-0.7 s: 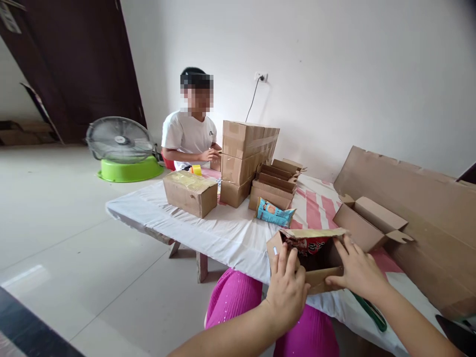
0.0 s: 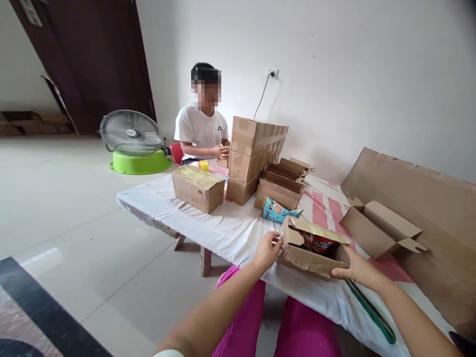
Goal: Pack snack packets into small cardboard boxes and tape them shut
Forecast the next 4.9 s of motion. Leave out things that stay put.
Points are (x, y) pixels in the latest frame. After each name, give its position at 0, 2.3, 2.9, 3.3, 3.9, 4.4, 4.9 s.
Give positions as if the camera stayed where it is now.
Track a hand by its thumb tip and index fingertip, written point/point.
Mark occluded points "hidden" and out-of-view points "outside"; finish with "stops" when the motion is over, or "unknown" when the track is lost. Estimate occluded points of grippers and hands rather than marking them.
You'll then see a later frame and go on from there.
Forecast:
small cardboard box with slit yellow tape: (314, 249) (308, 245) (312, 244) (313, 266) (305, 266) (309, 294) (310, 314)
red snack packet: (318, 243) (314, 236) (317, 239) (322, 258) (311, 256) (320, 271) (327, 287)
small white sticker: (281, 238) outside hidden hidden hidden hidden hidden
left hand: (279, 241)/(280, 236) (303, 343)/(317, 355) (320, 257)/(319, 256) (315, 261)/(308, 260) (286, 240)/(282, 236) (293, 268)/(293, 258) (283, 278)/(284, 276)
right hand: (332, 269)/(333, 241) outside (327, 267)/(327, 251) (326, 289)/(328, 288) (326, 297)/(329, 244) (341, 295)/(344, 278) (359, 301)/(353, 300)

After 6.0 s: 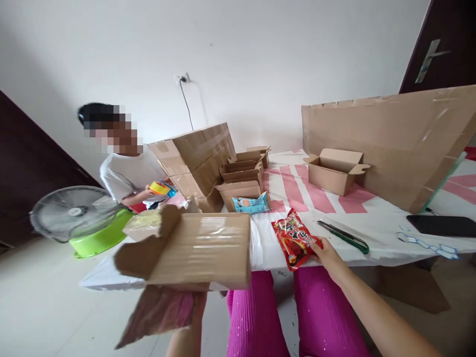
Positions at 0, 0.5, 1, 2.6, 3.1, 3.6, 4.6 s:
open empty cardboard box with tabbed flaps: (335, 172) (335, 172) (335, 172) (335, 172) (326, 171) (281, 209) (217, 247)
right hand: (312, 238)/(311, 238) (387, 254)/(378, 252) outside (376, 172)/(377, 171) (330, 177)/(330, 181) (310, 225)/(299, 226) (295, 250)/(306, 230)

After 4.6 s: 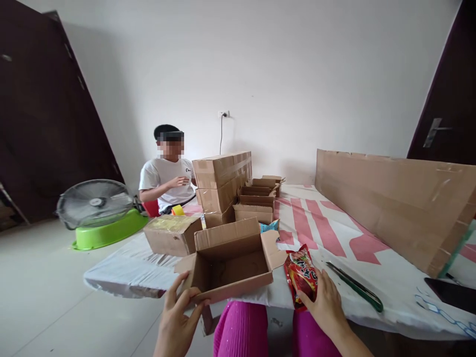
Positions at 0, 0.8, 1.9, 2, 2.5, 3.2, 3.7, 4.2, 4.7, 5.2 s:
red snack packet: (301, 275) (299, 274) (322, 285) (324, 264) (306, 214) (237, 272) (242, 269) (250, 260) (251, 251) (250, 231)
open empty cardboard box with tabbed flaps: (231, 264) (250, 231) (248, 234) (248, 234) (248, 234) (248, 234) (248, 234) (248, 234) (252, 225) (255, 213)
left hand: (202, 296)/(200, 296) (226, 235)/(226, 228) (306, 272)/(301, 274) (304, 257)/(301, 257) (288, 218)/(289, 209) (221, 275)/(212, 266) (236, 269)/(224, 255) (239, 259)/(231, 249) (252, 260)/(252, 241) (252, 240)/(251, 225)
right hand: (301, 287)/(315, 268) (300, 294)/(310, 275) (333, 302)/(336, 293) (336, 281)/(340, 269) (309, 227)/(309, 219) (283, 280)/(277, 272) (284, 278)/(280, 279) stops

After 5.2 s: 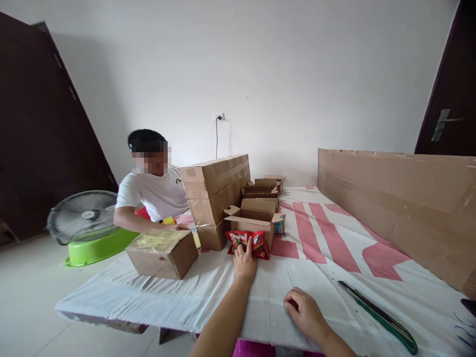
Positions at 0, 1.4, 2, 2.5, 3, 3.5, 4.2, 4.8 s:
red snack packet: (248, 244) (244, 233) stops
small cardboard box with yellow tape: (162, 254) (162, 254) (179, 263) (273, 281) (298, 282) (310, 286) stops
left hand: (251, 255)/(249, 237) (198, 237)/(187, 223) (201, 263)/(189, 249) (275, 320)/(266, 276) (260, 302)/(258, 283) (268, 320)/(260, 294) (263, 291)/(269, 287) (261, 291)/(265, 290)
right hand: (289, 304)/(286, 307) (287, 303)/(286, 309) (287, 303)/(286, 309) (298, 293)/(302, 272) (320, 309)/(329, 292) (335, 313)/(343, 305) (328, 323)/(341, 316) (325, 324)/(341, 317)

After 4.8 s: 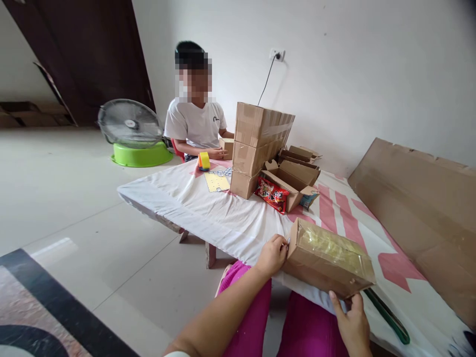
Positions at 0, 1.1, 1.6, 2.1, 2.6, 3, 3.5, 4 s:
small cardboard box with yellow tape: (328, 260) (321, 249) (321, 249) (321, 249) (332, 250) (330, 252) stops
green utility knife: (387, 314) (387, 314) (387, 314) (387, 314) (380, 277) (330, 228) (335, 236) (410, 275)
small white sticker: hidden (362, 338) (474, 356) hidden hidden hidden hidden hidden
left hand: (284, 245)/(288, 246) (349, 323)/(359, 331) unknown
right hand: (332, 291)/(343, 291) (360, 322)/(354, 337) (475, 353)/outside (425, 300)/(424, 300) (380, 281)/(379, 274) (340, 234)/(327, 223) (349, 239)/(331, 232) (424, 277)/(400, 263)

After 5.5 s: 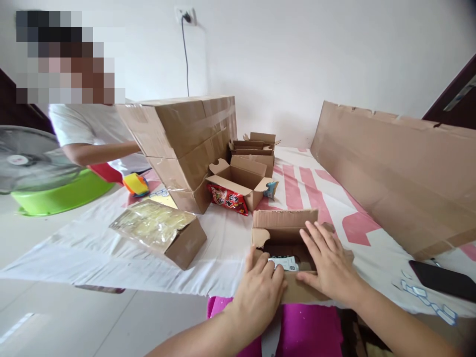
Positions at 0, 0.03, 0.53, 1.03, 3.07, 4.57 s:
small cardboard box with yellow tape: (292, 258) (292, 258) (285, 262) (285, 261) (251, 228) (241, 223)
left hand: (281, 279)/(281, 281) (281, 279)/(280, 278) (252, 259)/(247, 253) (254, 286)/(250, 235) (218, 243)/(237, 242) (228, 256)/(217, 252)
right hand: (296, 271)/(300, 233) (297, 271)/(302, 230) (301, 275)/(308, 233) (308, 265)/(313, 232) unknown

